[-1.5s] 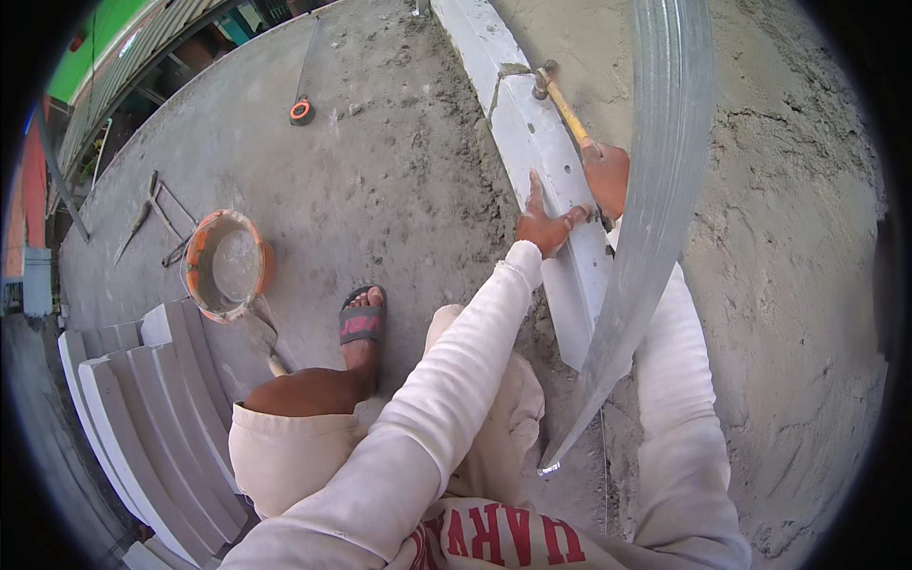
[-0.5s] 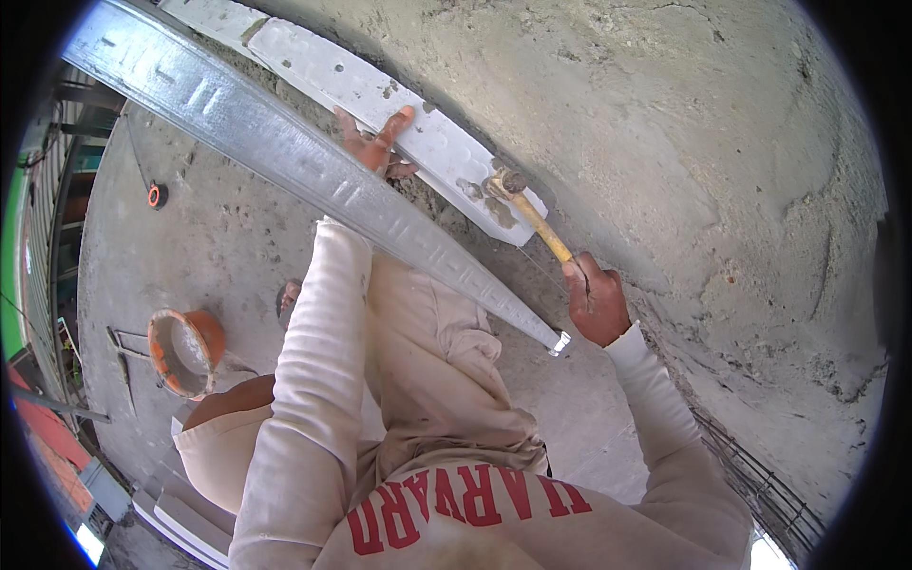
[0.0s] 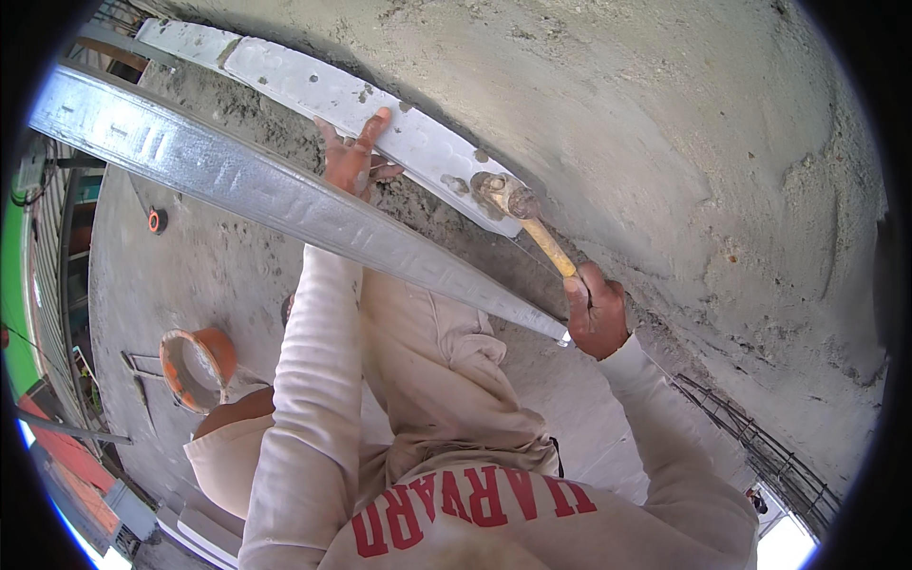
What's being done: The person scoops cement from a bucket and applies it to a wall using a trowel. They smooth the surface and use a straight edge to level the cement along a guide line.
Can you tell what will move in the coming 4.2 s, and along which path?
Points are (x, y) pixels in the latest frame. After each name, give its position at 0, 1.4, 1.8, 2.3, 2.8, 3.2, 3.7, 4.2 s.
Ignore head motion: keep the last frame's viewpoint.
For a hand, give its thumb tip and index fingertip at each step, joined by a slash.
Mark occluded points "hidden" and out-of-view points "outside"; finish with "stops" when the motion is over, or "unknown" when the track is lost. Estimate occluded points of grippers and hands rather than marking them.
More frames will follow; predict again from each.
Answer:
yellow-handled hammer: (539, 235) (547, 220) (527, 221) (483, 150) (262, 30) (254, 9) (271, 37) (263, 42)
left hand: (391, 116)/(328, 125) (387, 117)/(323, 126) (393, 119)/(326, 127) (388, 116)/(329, 124) (377, 99)/(320, 118) (370, 105)/(312, 125) (372, 96)/(323, 117) (368, 107)/(317, 123)
right hand: (563, 276)/(570, 279) (567, 270)/(571, 278) (554, 262)/(562, 270) (514, 208)/(522, 220) (305, 58)/(341, 84) (296, 42)/(321, 48) (307, 45)/(330, 50) (297, 51)/(318, 52)

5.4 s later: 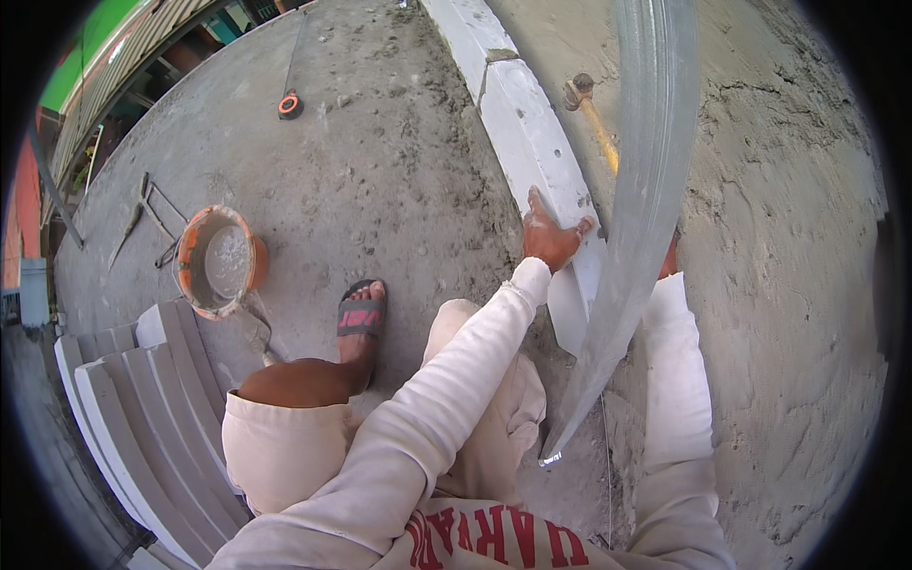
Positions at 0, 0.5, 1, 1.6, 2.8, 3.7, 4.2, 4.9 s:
yellow-handled hammer: (600, 134) (571, 111) (565, 129) (588, 143) (613, 380) (617, 341) (606, 320) (584, 367)
left hand: (587, 226)/(528, 194) (584, 224)/(529, 187) (578, 226)/(529, 189) (585, 219)/(538, 183) (580, 215)/(523, 191) (574, 212)/(524, 186) (569, 210)/(516, 184) (482, 171)/(483, 162)
right hand: (620, 203)/(622, 197) (585, 161)/(590, 163) (577, 175)/(580, 174) (608, 209)/(608, 209) (614, 417)/(612, 417) (619, 389)/(615, 392) (613, 367)/(610, 371) (553, 423)/(562, 413)

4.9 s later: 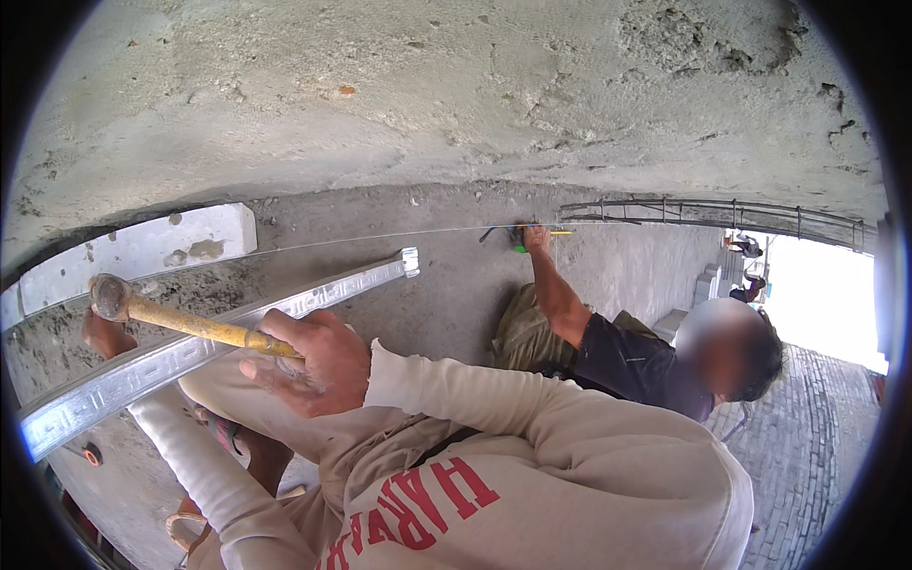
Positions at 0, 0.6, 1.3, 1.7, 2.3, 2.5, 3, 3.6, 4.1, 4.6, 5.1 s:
yellow-handled hammer: (200, 326) (225, 294) (292, 231) (138, 213) (38, 254) (30, 255) (41, 253) (25, 261) (294, 203) (405, 354) (336, 323)
left hand: (109, 294)/(103, 290) (105, 272)/(109, 293) (120, 252)/(111, 279) (132, 238)/(113, 264) (130, 226)/(117, 267) (132, 236)/(119, 276) (134, 235)/(117, 268) (131, 253)/(134, 257) (117, 276)/(134, 285) (154, 273)/(140, 234) (138, 239)/(152, 242)
right hand: (255, 381)/(264, 345) (265, 344)/(284, 330) (319, 273)/(335, 279) (184, 241)/(211, 251) (51, 241)/(66, 218) (50, 242)/(66, 220) (61, 242)/(75, 223) (54, 257)/(98, 240) (348, 242)/(364, 257) (438, 340)/(456, 345) (343, 334)/(349, 320)

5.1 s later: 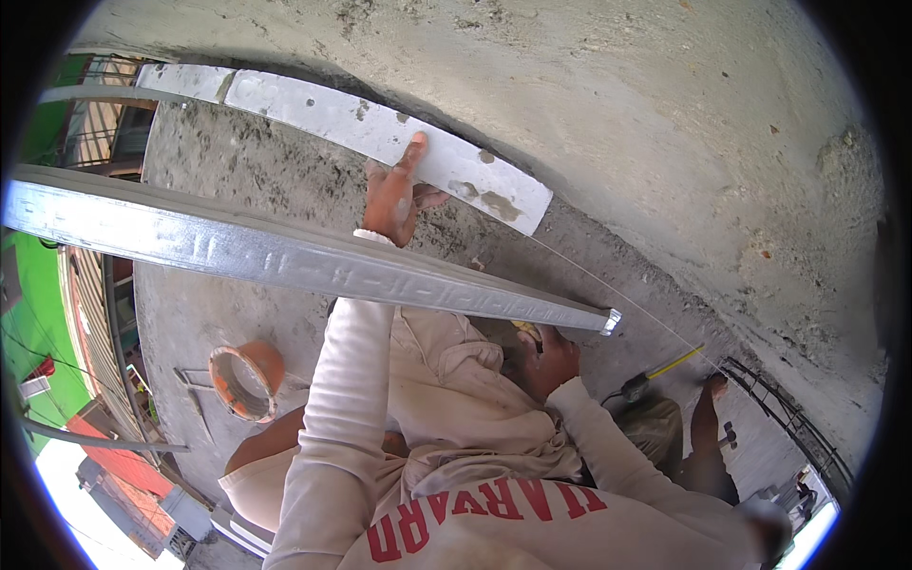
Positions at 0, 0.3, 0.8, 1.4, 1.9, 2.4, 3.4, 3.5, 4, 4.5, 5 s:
yellow-handled hammer: (524, 328) (496, 275) (490, 272) (466, 258) (441, 231) (385, 211) (315, 183) (303, 178) (281, 138) (279, 147) (284, 151)
left hand: (421, 139)/(423, 148) (416, 141)/(414, 148) (420, 141)/(397, 153) (418, 140)/(410, 144) (419, 140)/(401, 152) (421, 137)/(405, 148) (224, 120)/(242, 132) (219, 117)/(237, 130) (230, 73)/(235, 75) (237, 85)/(227, 79) (231, 71)/(232, 86)
right hand: (525, 341)/(535, 333) (519, 326)/(529, 306) (504, 330)/(519, 306) (488, 308)/(498, 299) (445, 246)/(460, 245) (429, 242)/(440, 243) (333, 194)/(350, 189) (323, 190)/(341, 185) (291, 151)/(309, 152) (291, 152)/(308, 150) (304, 163)/(322, 163)

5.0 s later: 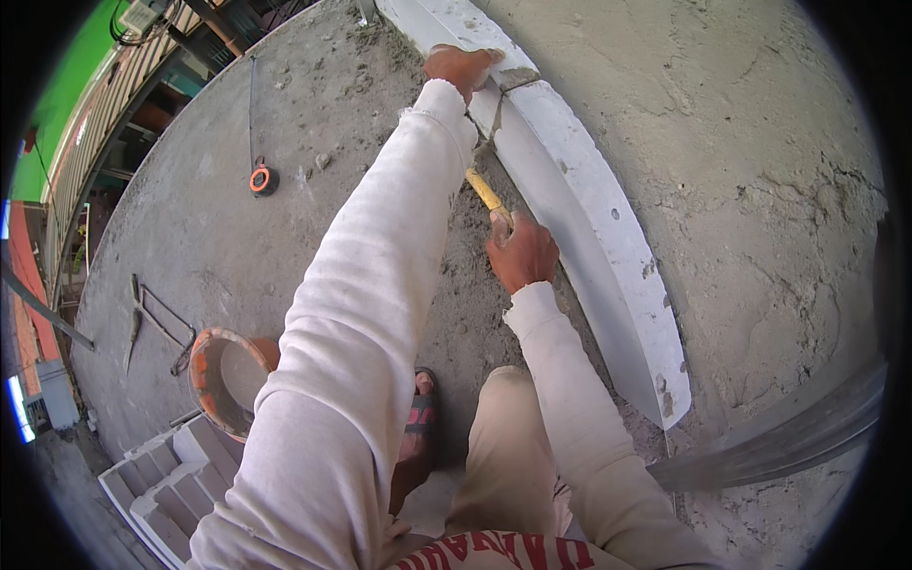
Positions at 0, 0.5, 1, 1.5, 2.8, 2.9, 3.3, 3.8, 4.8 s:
yellow-handled hammer: (482, 187) (511, 232) (486, 189) (462, 150) (670, 530) (684, 516) (691, 463) (669, 430) (715, 470)
left hand: (501, 54)/(472, 64) (560, 104)/(516, 108) (560, 105)/(503, 111) (559, 103)/(494, 108) (488, 132)/(530, 91) (486, 129)/(530, 90) (541, 153)/(534, 103) (562, 111)/(539, 133) (569, 157)/(525, 166)
right hand: (498, 220)/(511, 234) (512, 243)/(525, 252) (516, 242)/(526, 247) (492, 222)/(502, 198) (656, 569)/outside (670, 556)/(677, 554) (699, 503)/(702, 509) (698, 456)/(708, 459) (725, 512)/(714, 538)

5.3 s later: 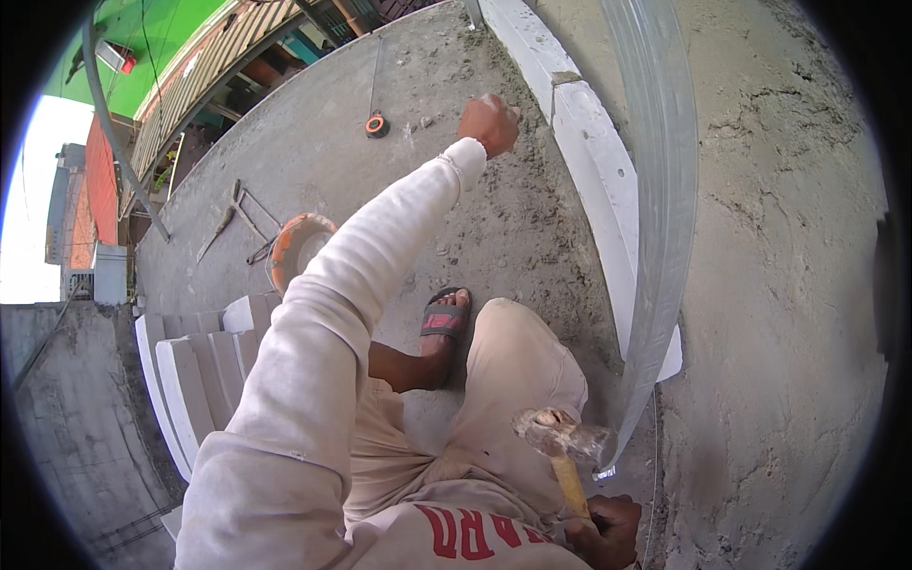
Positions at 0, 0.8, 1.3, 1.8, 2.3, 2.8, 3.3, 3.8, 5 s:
yellow-handled hammer: (569, 477) (493, 285) (493, 306) stops
wooden-handled trowel: (349, 339) (349, 339) (349, 339) (349, 339) (339, 346) (334, 479) outside outside (495, 430)
orange bucket of cement: (332, 434) (332, 434) (332, 434) (332, 434) (329, 429) (331, 433) (378, 418) (469, 408) (516, 434)
left hand: (519, 108)/(506, 123) (297, 326)/(305, 329) (329, 502)/(339, 521) (355, 488)/(347, 490) (316, 467)/(337, 474) (337, 446)/(347, 462) (364, 432)/(365, 467) (427, 380)/(416, 383) (511, 388)/(488, 410)
right hand: (571, 516)/(580, 522) (480, 304)/(491, 313) (498, 453)/(512, 454) (384, 384)/(395, 372) (346, 371)/(346, 365) (360, 542)/(361, 476) outside outside (493, 456)/(501, 450)

